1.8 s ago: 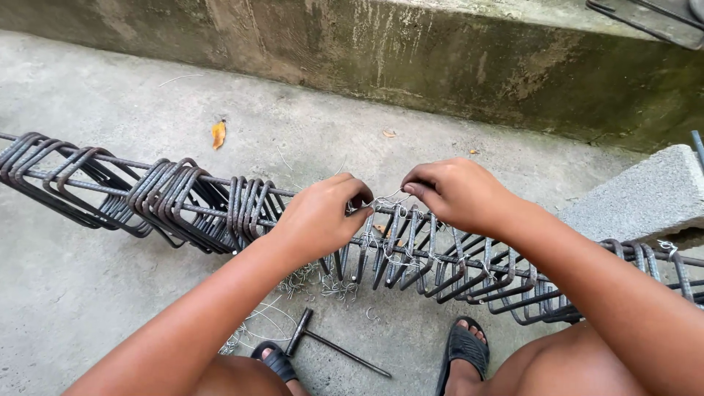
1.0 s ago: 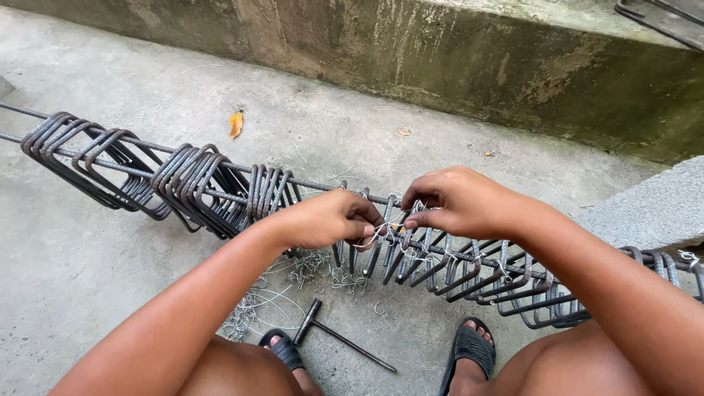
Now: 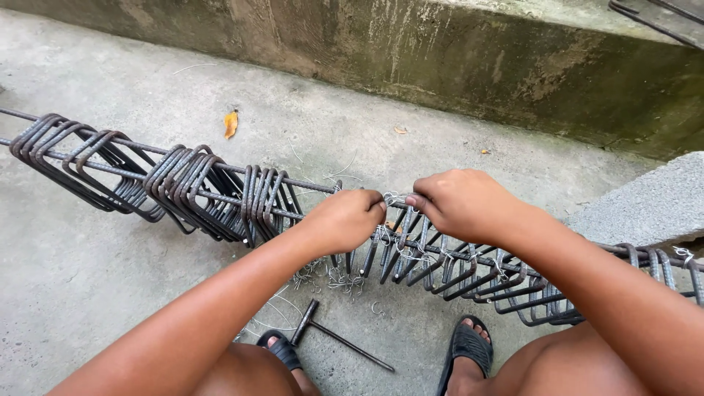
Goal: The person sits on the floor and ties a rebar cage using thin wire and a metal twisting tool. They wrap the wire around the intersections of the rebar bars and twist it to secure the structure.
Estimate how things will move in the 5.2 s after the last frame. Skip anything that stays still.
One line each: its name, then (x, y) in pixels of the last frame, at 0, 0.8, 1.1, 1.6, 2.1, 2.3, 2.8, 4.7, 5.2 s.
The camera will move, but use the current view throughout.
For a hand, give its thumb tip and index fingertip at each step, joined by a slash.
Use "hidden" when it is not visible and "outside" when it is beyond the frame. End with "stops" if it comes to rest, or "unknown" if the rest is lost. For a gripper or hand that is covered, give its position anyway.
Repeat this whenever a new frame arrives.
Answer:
short piece of thin tie wire: (394, 200) (361, 191) (366, 201) (370, 214) (329, 219) (326, 232) hidden hidden (291, 213)
left hand: (382, 206)/(377, 221) (359, 184)/(356, 196) (358, 194)/(371, 178) (366, 225)/(368, 225) (321, 234)/(323, 231) (316, 241)/(308, 240) (278, 234)/(274, 217) (276, 203)/(272, 205) (288, 222)/(271, 221)
right hand: (417, 198)/(421, 202) (393, 213)/(401, 218) (412, 190)/(420, 213) (408, 244)/(419, 272) (427, 332)/(444, 340) (426, 373)/(442, 374) (341, 352)/(344, 345) unknown

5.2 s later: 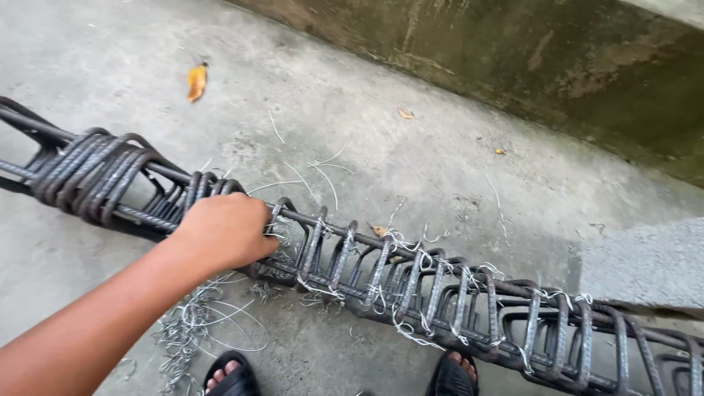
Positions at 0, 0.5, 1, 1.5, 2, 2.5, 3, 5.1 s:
short piece of thin tie wire: (275, 228) (280, 224) (260, 220) (258, 221) (255, 226) (253, 226) (253, 226) (243, 227)
left hand: (269, 242)/(248, 236) (276, 237)/(253, 232) (265, 231)/(249, 223) (264, 234)/(247, 228) (262, 237)/(239, 235) (257, 240)/(244, 227) (259, 241)/(247, 230) (250, 241)/(232, 236)

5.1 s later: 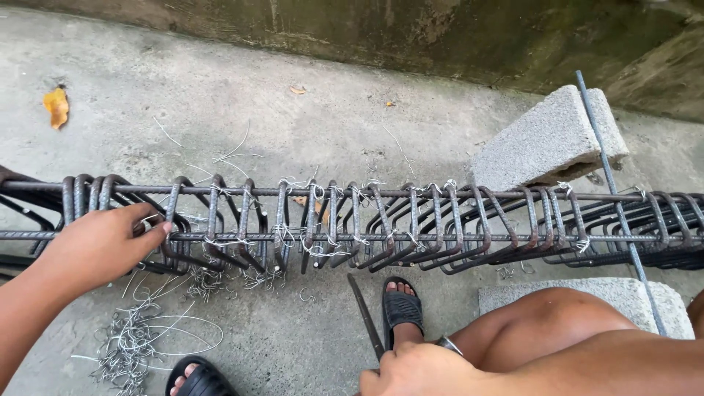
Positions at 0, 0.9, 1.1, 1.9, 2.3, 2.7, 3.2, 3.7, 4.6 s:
T-handled metal twisting tool: hidden hidden (374, 335) (336, 318) (286, 364) (328, 323) (374, 377) (475, 233) (418, 290)
short piece of thin tie wire: (152, 220) (162, 223) (157, 225) (157, 221) (141, 209) (108, 195) (105, 191) (112, 168) (136, 162)
left hand: (162, 230)/(143, 233) (168, 234)/(157, 227) (165, 237)/(154, 233) (162, 231)/(157, 226) (143, 207)/(143, 219) (124, 206)/(111, 216) (132, 210)/(125, 204) (135, 175)/(128, 173) (132, 171)/(128, 169)

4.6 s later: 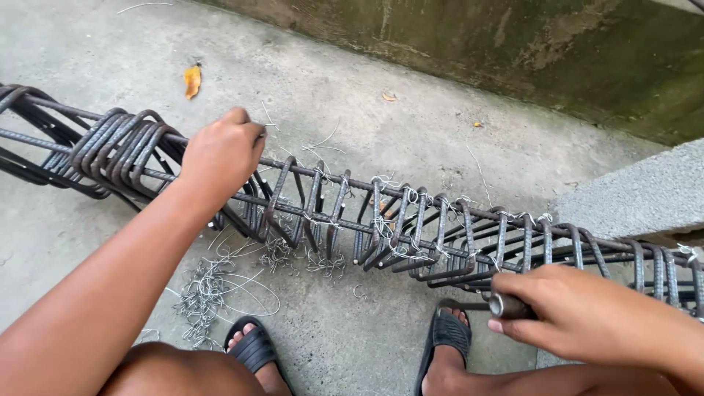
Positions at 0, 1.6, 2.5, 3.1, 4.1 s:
T-handled metal twisting tool: (495, 307) (401, 279) (364, 265) (373, 252) (365, 253)
short piece of thin tie wire: (264, 130) (298, 138) (301, 135) (296, 134) (305, 169)
left hand: (260, 137)/(256, 134) (303, 153)/(300, 150) (306, 152)/(299, 151) (297, 145)/(301, 142) (291, 188)/(307, 167)
right hand: (498, 327)/(531, 323) (435, 313)/(425, 342) (405, 318)/(369, 287) (427, 286)/(378, 268) (414, 302)/(373, 277)

